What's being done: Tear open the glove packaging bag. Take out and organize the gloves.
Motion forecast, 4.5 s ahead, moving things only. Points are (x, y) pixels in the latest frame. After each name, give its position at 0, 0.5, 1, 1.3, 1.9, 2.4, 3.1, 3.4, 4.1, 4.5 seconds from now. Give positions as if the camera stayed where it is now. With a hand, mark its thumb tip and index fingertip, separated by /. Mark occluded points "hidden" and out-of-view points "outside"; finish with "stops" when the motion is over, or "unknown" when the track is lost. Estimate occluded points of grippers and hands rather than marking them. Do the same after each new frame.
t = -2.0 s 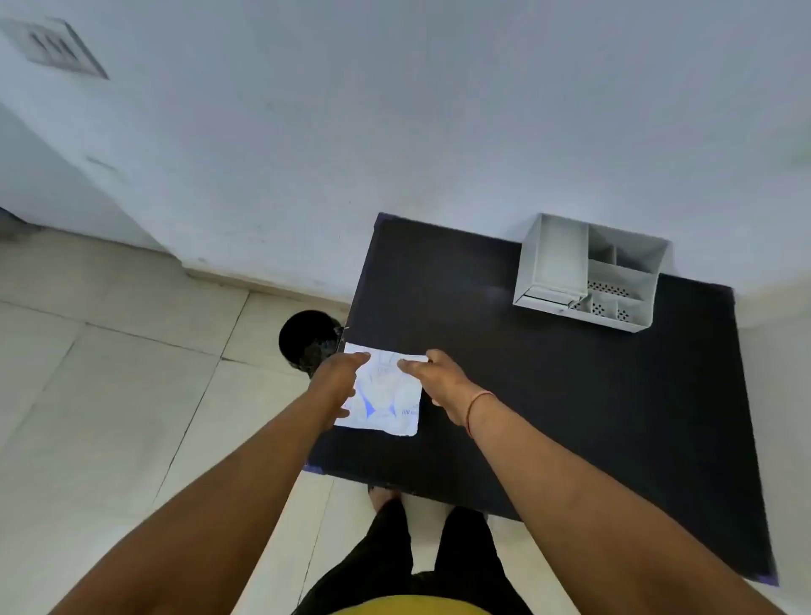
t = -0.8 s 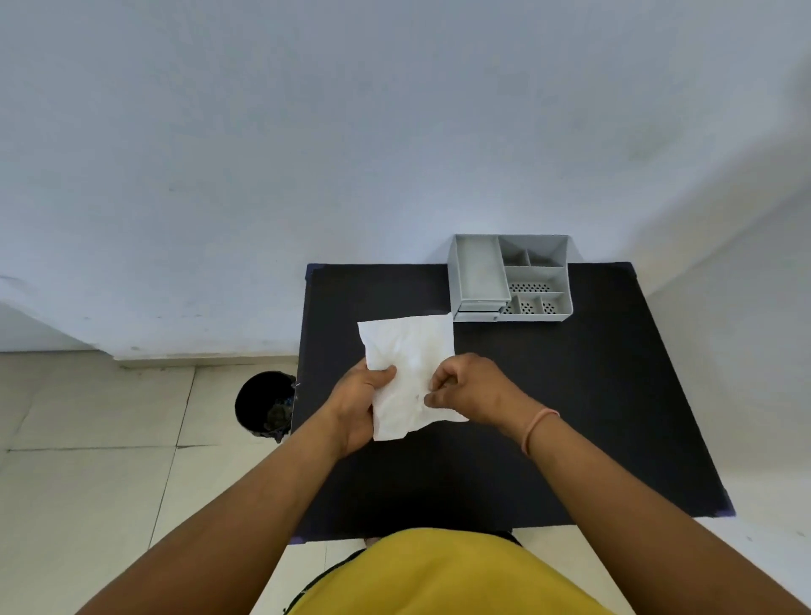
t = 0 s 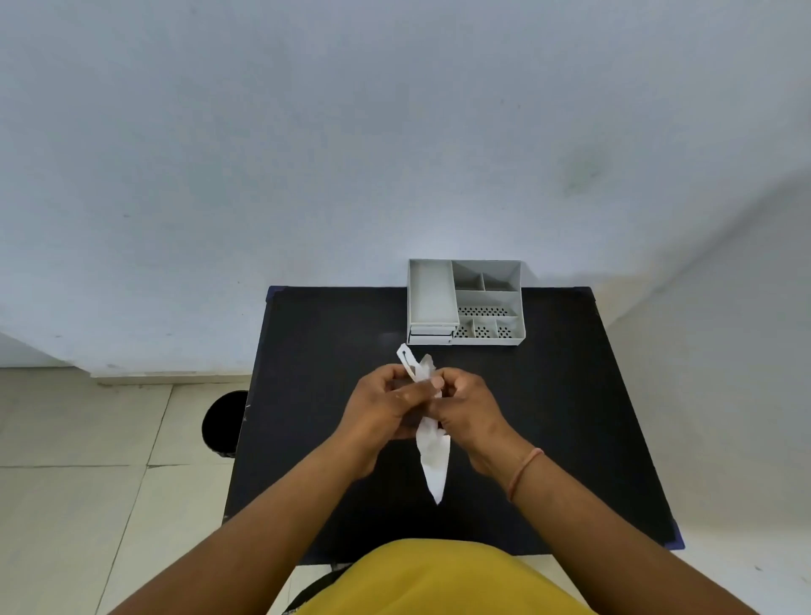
white glove packaging bag with blue print: (431, 431) (413, 408) (386, 442) (378, 457) (344, 435) (355, 427) (354, 430) (349, 430) (327, 435) (333, 447)
bundle of white gloves: hidden hidden hidden hidden hidden hidden hidden (418, 419) (434, 433) (432, 417)
left hand: (435, 380)/(428, 379) (383, 402)/(389, 403) (375, 393)/(380, 418) (362, 402)/(365, 436) (396, 479)/(398, 436) (280, 407)/(300, 415) (281, 421)/(290, 419) (281, 426)/(287, 427) (277, 439)/(276, 436) (294, 439)/(271, 423)
right hand: (418, 403)/(416, 391) (437, 394)/(434, 388) (403, 412)/(393, 409) (366, 442)/(357, 443) (360, 456)/(358, 460) (395, 407)/(349, 399) (383, 443)/(373, 429) (398, 442)/(397, 421) (441, 431)/(449, 418) (435, 417)/(450, 406)

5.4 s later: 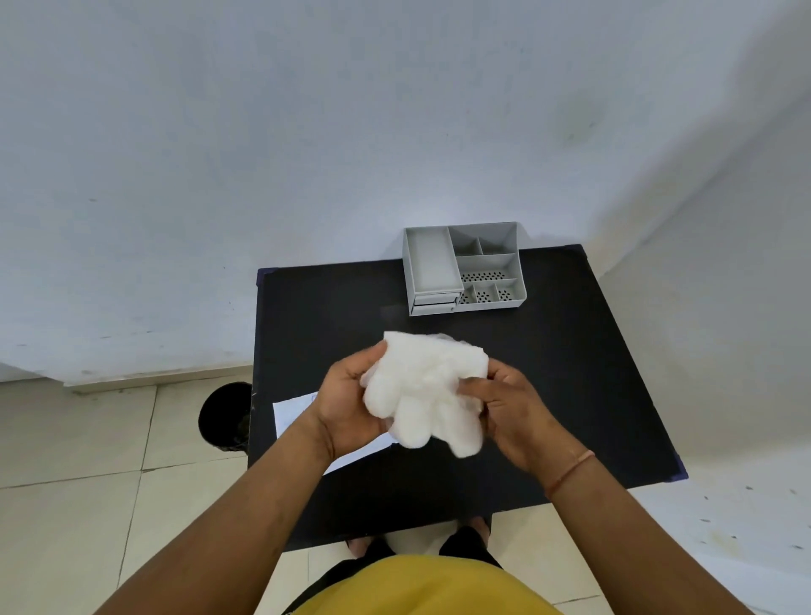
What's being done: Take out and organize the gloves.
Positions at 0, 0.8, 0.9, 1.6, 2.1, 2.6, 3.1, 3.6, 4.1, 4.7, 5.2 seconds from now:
bundle of white gloves: (427, 389) (485, 388) (501, 399) (540, 378) (519, 370) (516, 363) (521, 375) (534, 382) (533, 389) (527, 397) (550, 388)
left hand: (386, 350)/(424, 362) (438, 342)/(474, 366) (483, 373)/(483, 378) (527, 367)/(516, 357) (521, 379)/(503, 350) (518, 371)/(502, 347) (536, 393)/(518, 353) (550, 379)/(548, 360) (548, 393)/(519, 365) (530, 382)/(510, 373) (525, 370)/(519, 364)
right hand: (459, 381)/(449, 362) (518, 378)/(495, 380) (535, 368)/(518, 379) (548, 352)/(530, 342) (567, 368)/(554, 359) (559, 380)/(548, 371) (569, 353)/(557, 345) (549, 410)/(527, 379) (577, 343)/(545, 342) (568, 358)/(534, 352) (570, 416)/(547, 374)

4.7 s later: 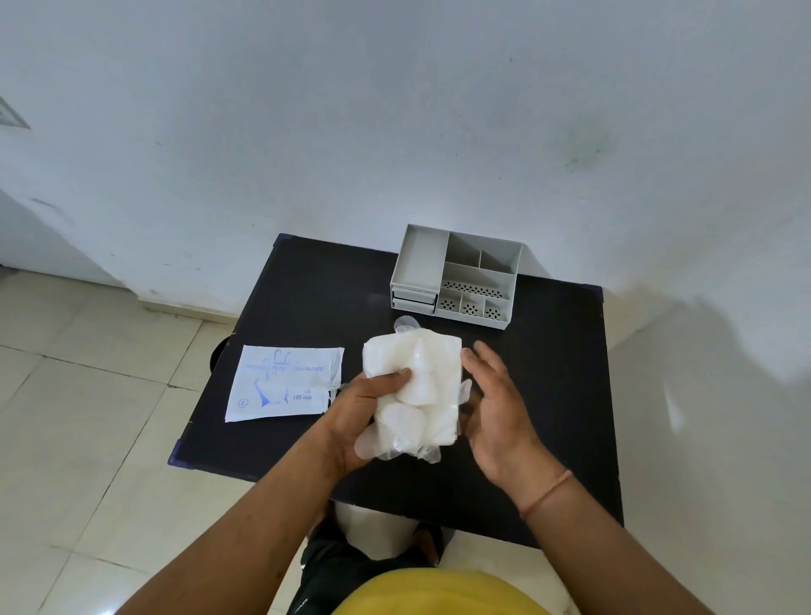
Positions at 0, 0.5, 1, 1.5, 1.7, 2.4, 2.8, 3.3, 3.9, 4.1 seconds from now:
bundle of white gloves: (413, 391) (432, 386) (436, 388) (455, 386) (454, 390) (426, 351) (400, 323) (389, 327) (385, 340) (384, 343)
left hand: (416, 375)/(419, 369) (401, 357)/(418, 357) (410, 390)/(419, 367) (426, 373)/(435, 360) (425, 381)/(429, 364) (401, 313)/(417, 319) (387, 325)/(396, 318) (376, 322)/(392, 311) (386, 316)/(395, 323) (378, 334)/(392, 327)
right hand: (452, 360)/(439, 352) (439, 418)/(439, 374) (490, 359)/(464, 367) (475, 389)/(463, 365) (495, 366)/(467, 361) (448, 360)/(439, 331) (431, 336)/(422, 302) (406, 331)/(412, 317) (398, 354)/(405, 338) (401, 338)/(405, 334)

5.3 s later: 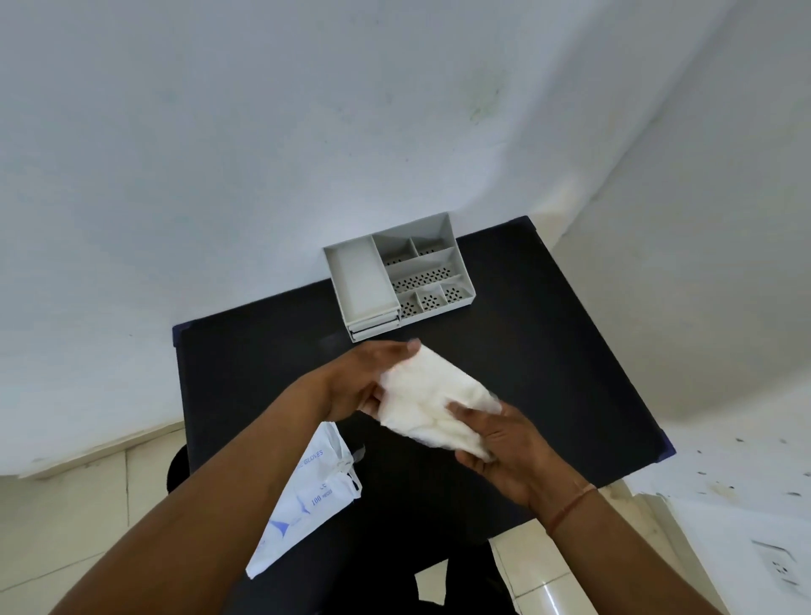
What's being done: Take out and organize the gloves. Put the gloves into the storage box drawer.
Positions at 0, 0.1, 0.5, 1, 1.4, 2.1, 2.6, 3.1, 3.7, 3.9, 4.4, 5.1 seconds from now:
bundle of white gloves: (435, 399) (447, 389) (463, 368) (460, 385) (456, 388) (424, 378) (396, 358) (383, 349) (383, 350) (385, 349) (385, 354) (386, 357)
small grey storage box drawer: (376, 330) (376, 330) (382, 326) (377, 329) (379, 335) (375, 347) (369, 341) stops
left hand: (420, 348)/(428, 365) (396, 324)/(411, 349) (366, 334)/(368, 334) (371, 355)/(372, 353) (373, 357)/(374, 357) (381, 391)/(371, 389) (375, 363)/(374, 369) (363, 370)/(369, 368) (376, 373)/(373, 348) (388, 369)/(375, 345) (378, 360)/(368, 334) (378, 368)/(369, 335)
right hand: (447, 407)/(449, 397) (460, 399)/(460, 388) (470, 383)/(468, 366) (468, 402)/(467, 386) (463, 403)/(465, 388) (427, 387)/(434, 381) (399, 371)/(401, 366) (404, 357)/(399, 356) (393, 371)/(387, 338) (391, 370)/(384, 337) (404, 375)/(373, 333) (392, 365)/(370, 320)

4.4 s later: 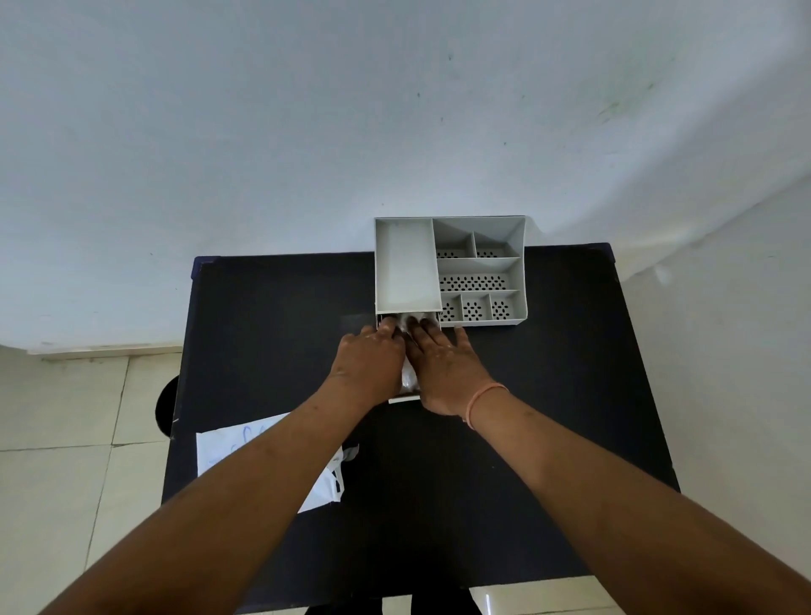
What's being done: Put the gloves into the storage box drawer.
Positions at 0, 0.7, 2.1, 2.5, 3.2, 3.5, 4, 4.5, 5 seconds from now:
bundle of white gloves: (408, 355) (408, 360) (409, 352) (409, 351) (405, 345) (404, 346) (410, 327) (410, 327) hidden
small grey storage box drawer: (408, 360) (408, 360) (408, 357) (409, 356) (408, 355) (407, 354) (411, 345) (413, 325) (408, 321)
left hand: (399, 361)/(396, 329) (396, 370)/(396, 330) (381, 369)/(378, 356) (384, 368)/(378, 355) (391, 362)/(381, 353) (388, 357)/(377, 349) (394, 381)/(391, 366) (386, 332)/(389, 322) (390, 341)/(393, 329)
right hand: (423, 385)/(402, 328) (413, 371)/(403, 314) (434, 348)/(436, 355) (415, 351)/(438, 352) (410, 381)/(409, 359) (408, 398)/(410, 358) (434, 376)/(441, 369) (430, 333)/(429, 324) (433, 328)/(438, 315)

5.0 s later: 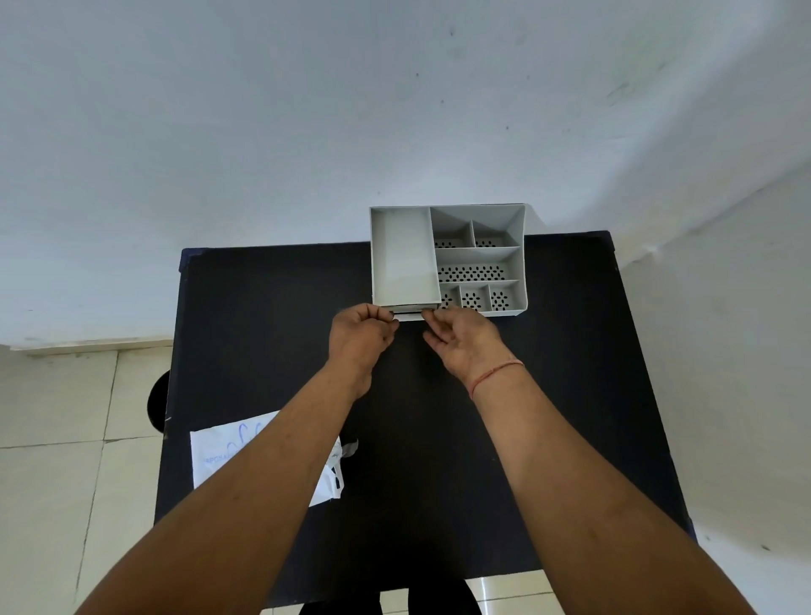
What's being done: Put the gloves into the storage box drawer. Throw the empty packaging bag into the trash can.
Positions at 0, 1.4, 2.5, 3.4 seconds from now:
white glove packaging bag with blue print: (236, 444) (166, 524) outside (148, 396)
left hand: (389, 334)/(393, 322) (188, 501)/(191, 464) outside (99, 403)/(102, 403)
right hand: (434, 321)/(437, 307) (153, 496)/(136, 499) outside (165, 402)/(164, 396)

